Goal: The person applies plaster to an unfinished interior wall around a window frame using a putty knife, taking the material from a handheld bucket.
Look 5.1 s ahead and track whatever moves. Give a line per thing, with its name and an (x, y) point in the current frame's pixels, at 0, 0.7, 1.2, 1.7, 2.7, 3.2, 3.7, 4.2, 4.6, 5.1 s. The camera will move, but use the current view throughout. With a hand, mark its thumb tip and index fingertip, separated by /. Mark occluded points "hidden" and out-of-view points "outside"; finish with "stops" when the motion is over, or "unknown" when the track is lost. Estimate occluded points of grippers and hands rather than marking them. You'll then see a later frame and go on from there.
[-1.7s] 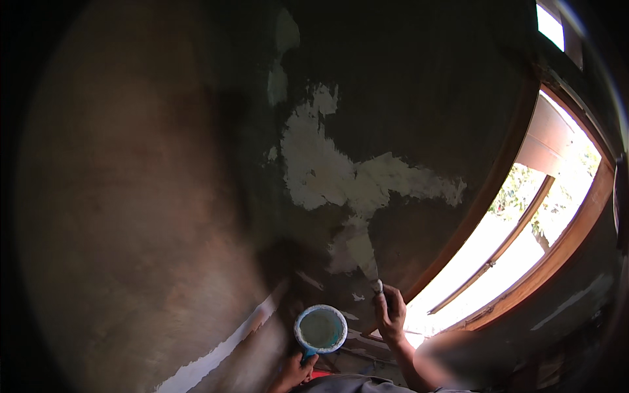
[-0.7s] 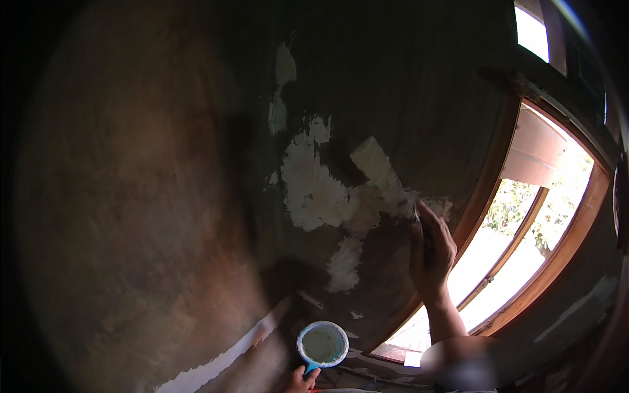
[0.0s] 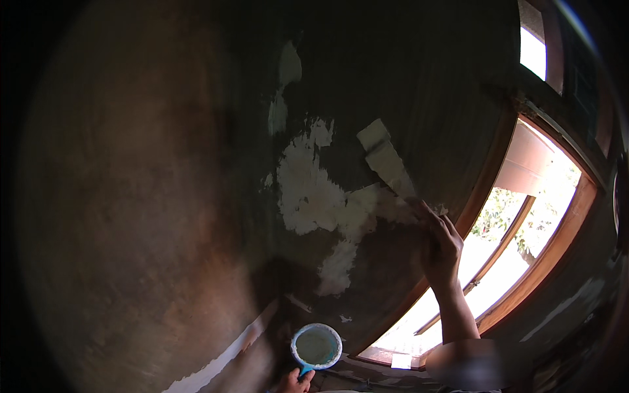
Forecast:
plaster-coated putty knife: (404, 189) (380, 173) (406, 186) (394, 167) (379, 172) (398, 246) (427, 207) (431, 208) (437, 215) (438, 221)
right hand: (428, 224)/(423, 202) (402, 211)/(396, 189) (425, 236)/(431, 210) (419, 213)/(409, 185) (393, 224)/(389, 189) (403, 289)/(410, 261) (437, 244)/(441, 222) (444, 243)/(445, 222) (446, 253)/(450, 234) (450, 255)/(453, 237)

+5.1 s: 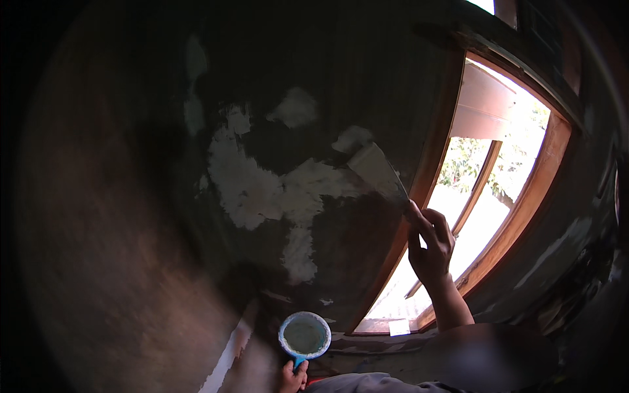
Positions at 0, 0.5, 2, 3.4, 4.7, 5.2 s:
plaster-coated putty knife: (391, 187) (397, 189) (408, 185) (437, 152) (422, 163) (414, 146)
small blue plaster bucket with handle: (305, 336) (306, 337) (309, 336) (307, 335) (316, 335) (319, 332)
right hand: (414, 221)/(411, 202) (416, 227)/(416, 205) (416, 224)/(421, 200) (452, 191)/(450, 177) (436, 200)/(423, 206) (428, 178)/(416, 186)

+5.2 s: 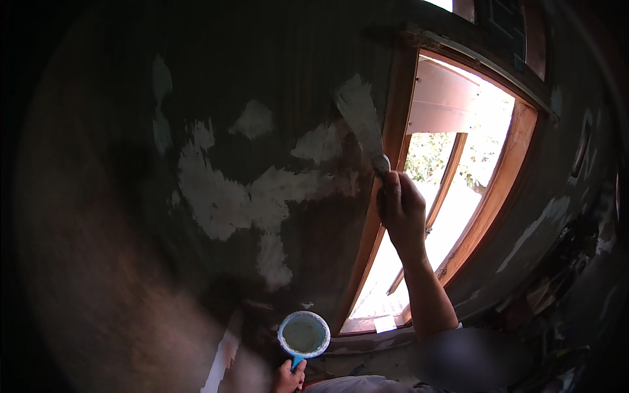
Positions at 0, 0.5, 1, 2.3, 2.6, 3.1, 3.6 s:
plaster-coated putty knife: (374, 145) (371, 167) (395, 179) (378, 188) (377, 190) (377, 176) (385, 184)
right hand: (389, 175)/(378, 184) (393, 191)/(385, 196) (417, 205)/(410, 214) (393, 221)/(387, 225) (393, 219)/(386, 226) (402, 196)/(403, 197) (409, 206)/(407, 212)

